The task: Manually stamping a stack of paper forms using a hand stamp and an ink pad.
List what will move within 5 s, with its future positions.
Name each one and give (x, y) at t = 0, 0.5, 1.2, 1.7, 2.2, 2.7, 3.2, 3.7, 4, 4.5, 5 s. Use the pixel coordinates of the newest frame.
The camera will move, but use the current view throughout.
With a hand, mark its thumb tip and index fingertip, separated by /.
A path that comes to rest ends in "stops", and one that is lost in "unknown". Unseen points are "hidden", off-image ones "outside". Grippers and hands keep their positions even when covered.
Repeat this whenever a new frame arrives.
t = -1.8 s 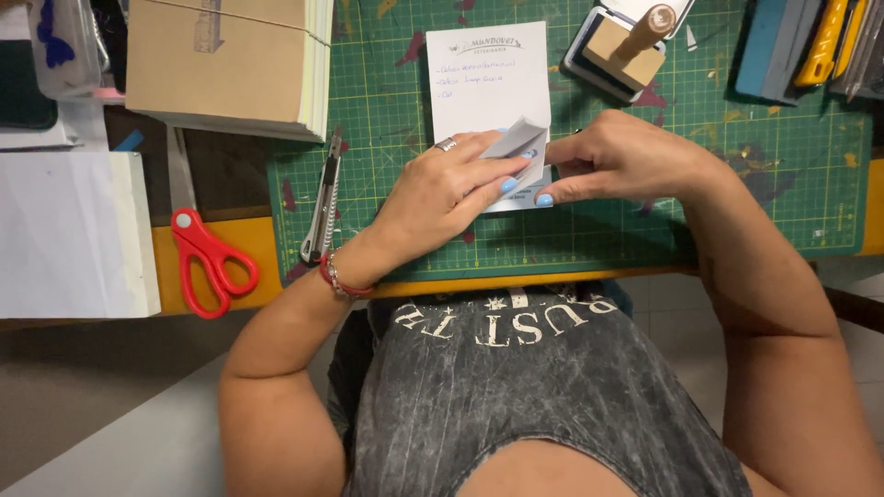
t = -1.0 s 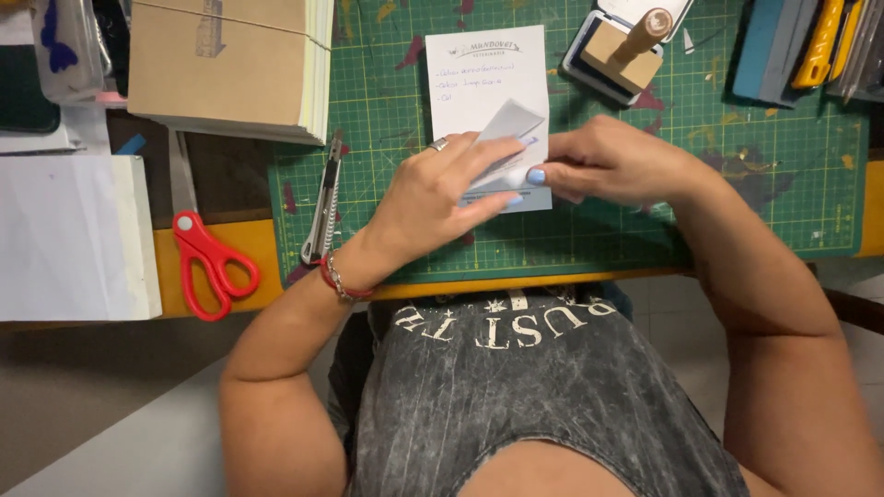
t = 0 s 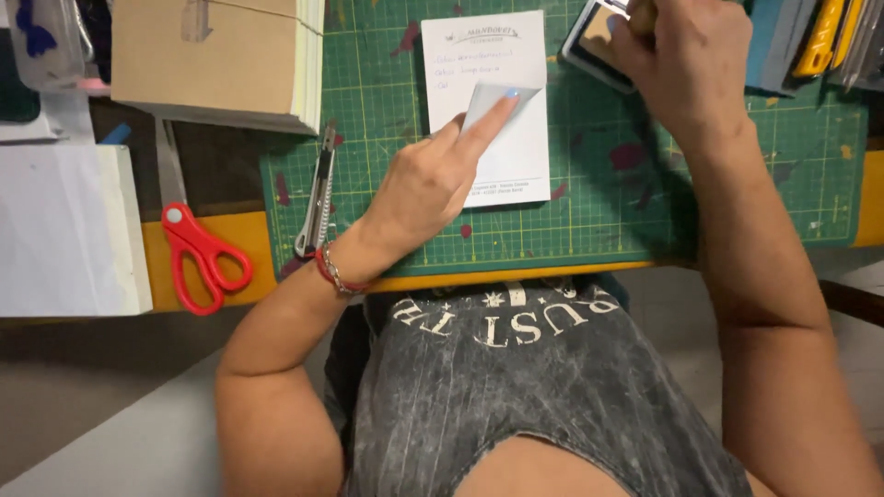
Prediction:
wooden hand stamp: (619, 30) (540, 136) (491, 172) (623, 44) (620, 32) (619, 33) (613, 30) (633, 34) stops
left hand: (466, 151)/(503, 105) (463, 144)/(488, 88) (462, 138)/(486, 80) (466, 152)/(498, 107) (515, 214)/(522, 150) (502, 210)/(525, 151) (503, 202)/(522, 142) (480, 175)/(515, 133) (493, 172)/(515, 142) (497, 178)/(513, 144) (487, 164)/(507, 145)
right hand: (624, 20)/(644, 14) (532, 133)/(572, 119) (497, 151)/(518, 154) (644, 22)/(652, 24) (619, 20)/(643, 16) (625, 15)/(642, 6) (628, 16)/outside (533, 171)/(548, 174) (519, 171)/(552, 174) stops

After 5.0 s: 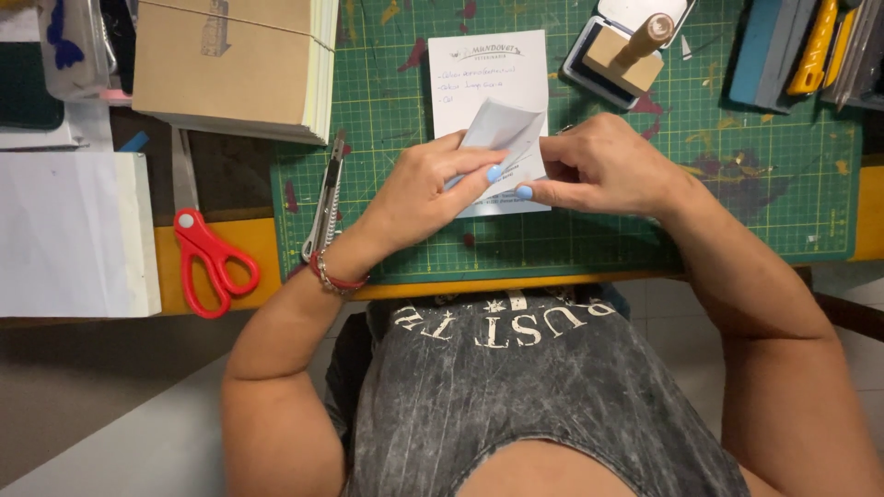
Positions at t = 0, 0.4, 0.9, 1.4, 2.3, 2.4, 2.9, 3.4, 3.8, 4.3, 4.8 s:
wooden hand stamp: (630, 52) (630, 52) (630, 52) (630, 52) (630, 52) (630, 52) (617, 50) (612, 48) (524, 175) (500, 180) (498, 178)
left hand: (489, 174)/(509, 156) (485, 165)/(497, 158) (491, 171)/(505, 160) (489, 168)/(505, 161) (483, 166)/(512, 125) (468, 158)/(523, 133) (471, 158)/(510, 122) (467, 160)/(502, 116) (467, 155)/(489, 99) (471, 153)/(490, 99) (474, 153)/(490, 100)
right hand: (521, 187)/(551, 186) (547, 208)/(561, 225) (515, 180)/(524, 178) (511, 178)/(517, 174) (585, 121)/(579, 127) (620, 57)/(628, 37) (621, 42)/(639, 16) (625, 40)/(649, 48) (529, 158)/(555, 158) (509, 163)/(525, 165) (506, 157)/(526, 163)

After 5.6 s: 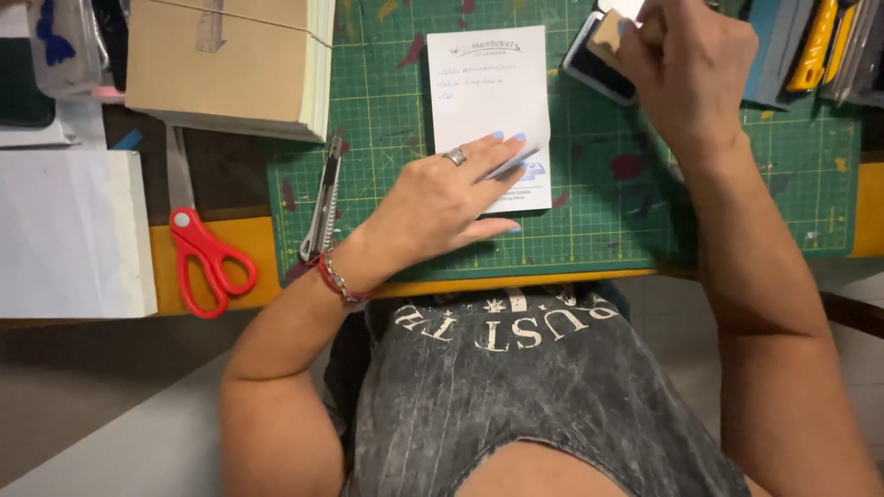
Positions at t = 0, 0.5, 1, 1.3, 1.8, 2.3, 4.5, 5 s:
left hand: (516, 227)/(516, 172) (504, 213)/(519, 175) (500, 187)/(519, 165) (488, 166)/(495, 162) (491, 185)/(513, 154) (468, 151)/(527, 132) (502, 212)/(524, 165) (492, 198)/(533, 153)
right hand: (635, 20)/(649, 6) (614, 32)/(641, 24) (610, 34)/(639, 26) (621, 22)/(648, 19) (621, 25)/(647, 18) (620, 38)/(635, 34) unknown

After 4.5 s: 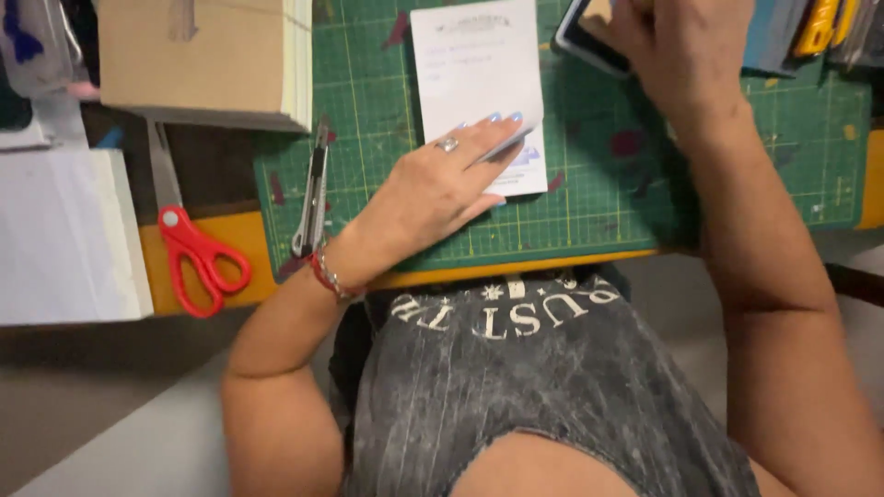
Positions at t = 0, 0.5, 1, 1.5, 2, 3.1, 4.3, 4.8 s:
wooden hand stamp: hidden (608, 11) (603, 18) (498, 165) (488, 160) (605, 14) (604, 13) (518, 146)
left hand: (497, 198)/(518, 148) (486, 183)/(527, 136) (458, 140)/(516, 110) (451, 134)/(470, 64) (454, 134)/(472, 64) (504, 206)/(483, 176) (501, 166)/(538, 148) (452, 139)/(479, 79)

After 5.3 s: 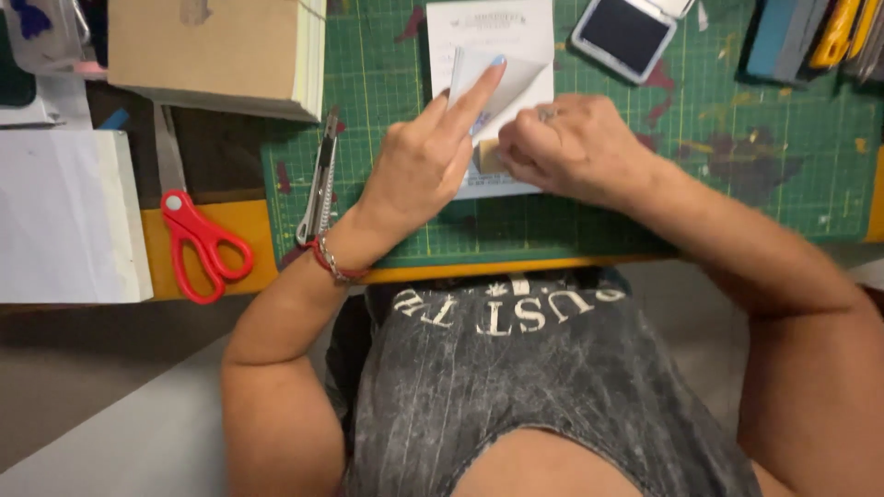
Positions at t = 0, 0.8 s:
wooden hand stamp: (496, 156) (641, 11)
left hand: (463, 137)/(489, 77) (476, 160)/(524, 142)
right hand: (498, 146)/(519, 149) outside

